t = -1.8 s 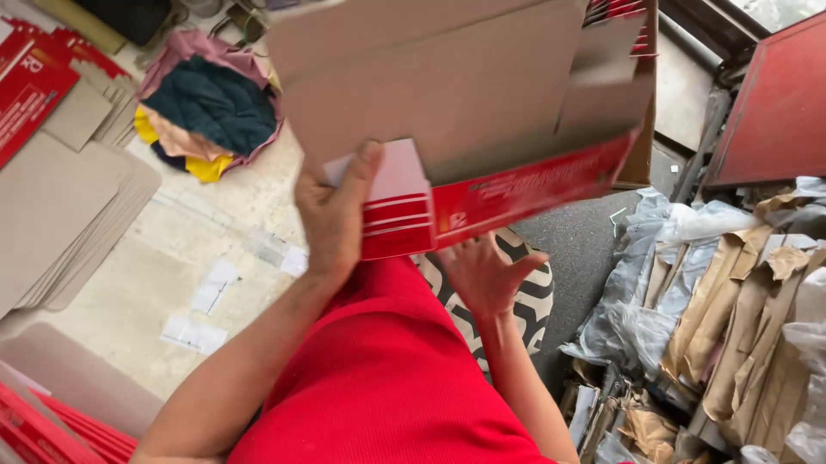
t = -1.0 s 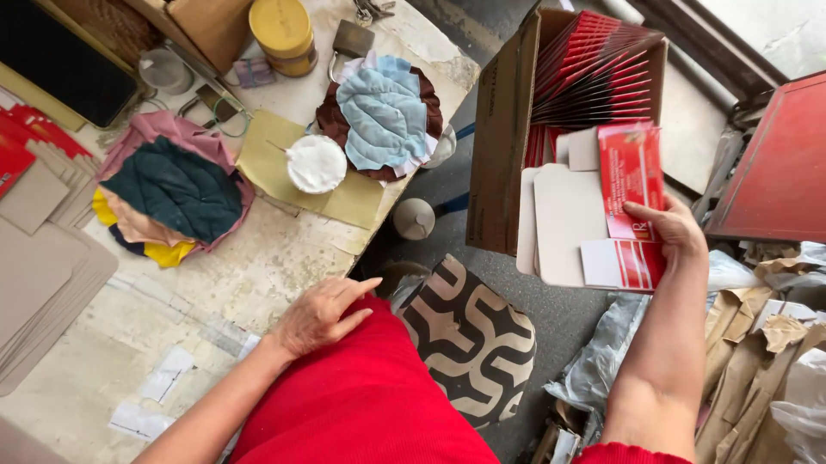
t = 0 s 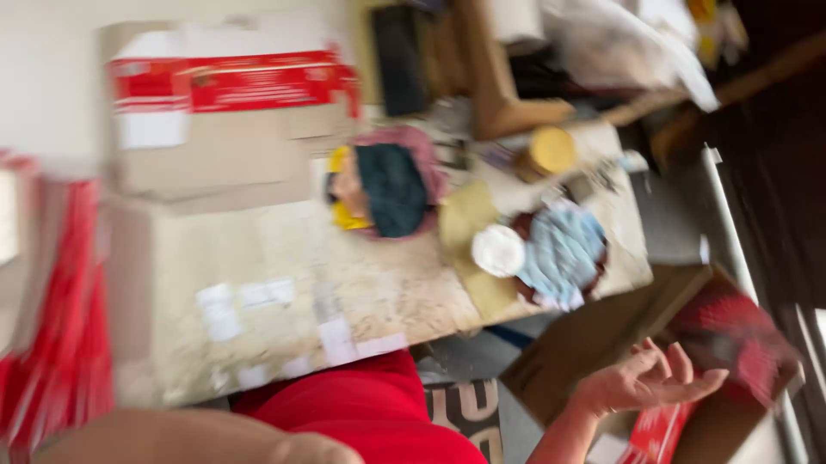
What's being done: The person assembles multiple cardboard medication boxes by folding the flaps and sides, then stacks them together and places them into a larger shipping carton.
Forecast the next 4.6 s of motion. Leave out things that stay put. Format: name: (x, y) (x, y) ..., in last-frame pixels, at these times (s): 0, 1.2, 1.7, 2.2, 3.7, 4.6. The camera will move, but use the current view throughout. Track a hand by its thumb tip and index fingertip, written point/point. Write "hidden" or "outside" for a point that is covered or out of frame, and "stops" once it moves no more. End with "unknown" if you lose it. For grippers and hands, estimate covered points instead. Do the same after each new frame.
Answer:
stack of red Pyristat medication boxes: hidden outside outside (6, 346) (179, 346) (188, 339)
left hand: outside/(375, 458) outside outside unknown
right hand: (644, 359)/(713, 382) (84, 383)/(51, 341) outside outside (340, 263)/(370, 206) (325, 186)/(355, 155)

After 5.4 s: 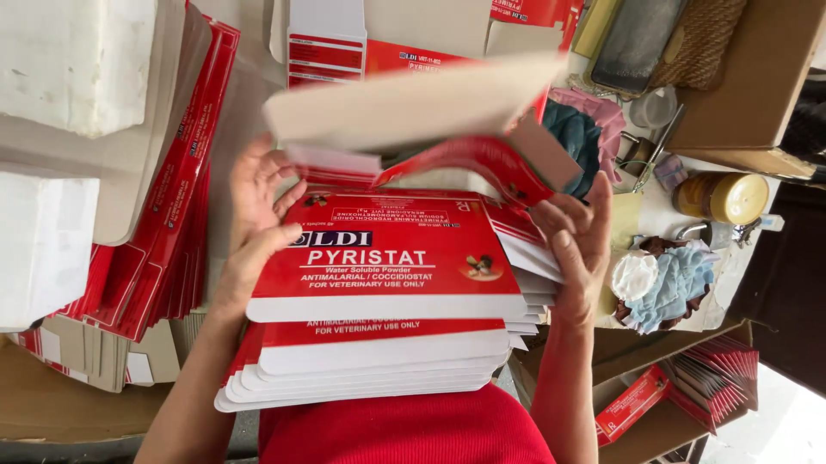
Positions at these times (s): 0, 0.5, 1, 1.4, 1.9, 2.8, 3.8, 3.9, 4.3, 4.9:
stack of red Pyristat medication boxes: (387, 277) (389, 272) (385, 268) (383, 230) (390, 246) (398, 230) (404, 222) (399, 228) (399, 217) (398, 226)
left hand: (296, 237)/(276, 137) (310, 189)/(293, 173) (241, 210)/(234, 142) (231, 205)/(247, 151) (250, 241)/(237, 170) (274, 249)/(259, 181) (250, 260)/(262, 206) (238, 266)/(252, 210) (222, 261)/(244, 195) (208, 272)/(242, 194)
right hand: (555, 236)/(605, 175) (542, 213)/(607, 139) (555, 226)/(631, 151) (544, 217)/(605, 176) (548, 242)/(598, 201) (560, 245)/(599, 208) (550, 248)/(599, 206) (554, 254)/(604, 211) (552, 257)/(605, 206) (548, 257)/(592, 217)

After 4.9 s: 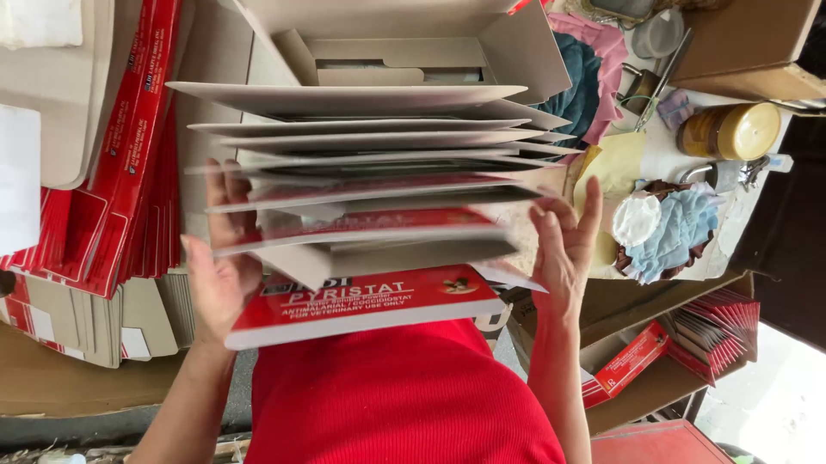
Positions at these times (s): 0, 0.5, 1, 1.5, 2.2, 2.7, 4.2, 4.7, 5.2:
stack of red Pyristat medication boxes: (381, 193) (371, 203) (392, 186) (387, 189) (386, 183) (388, 188) (374, 198) (370, 226) (356, 290)
left hand: (187, 242)/(223, 169) (299, 421)/(337, 362) (428, 268)/(413, 253) (438, 253)/(437, 217) (425, 255)/(447, 206) (424, 260)/(439, 228) unknown
right hand: (538, 224)/(582, 182) (588, 247)/(672, 181) (587, 247)/(620, 182) (574, 234)/(612, 174) (576, 226)/(612, 168) (573, 232)/(617, 165) (623, 117)/(717, 79) (514, 141)/(474, 84) (566, 243)/(462, 159)

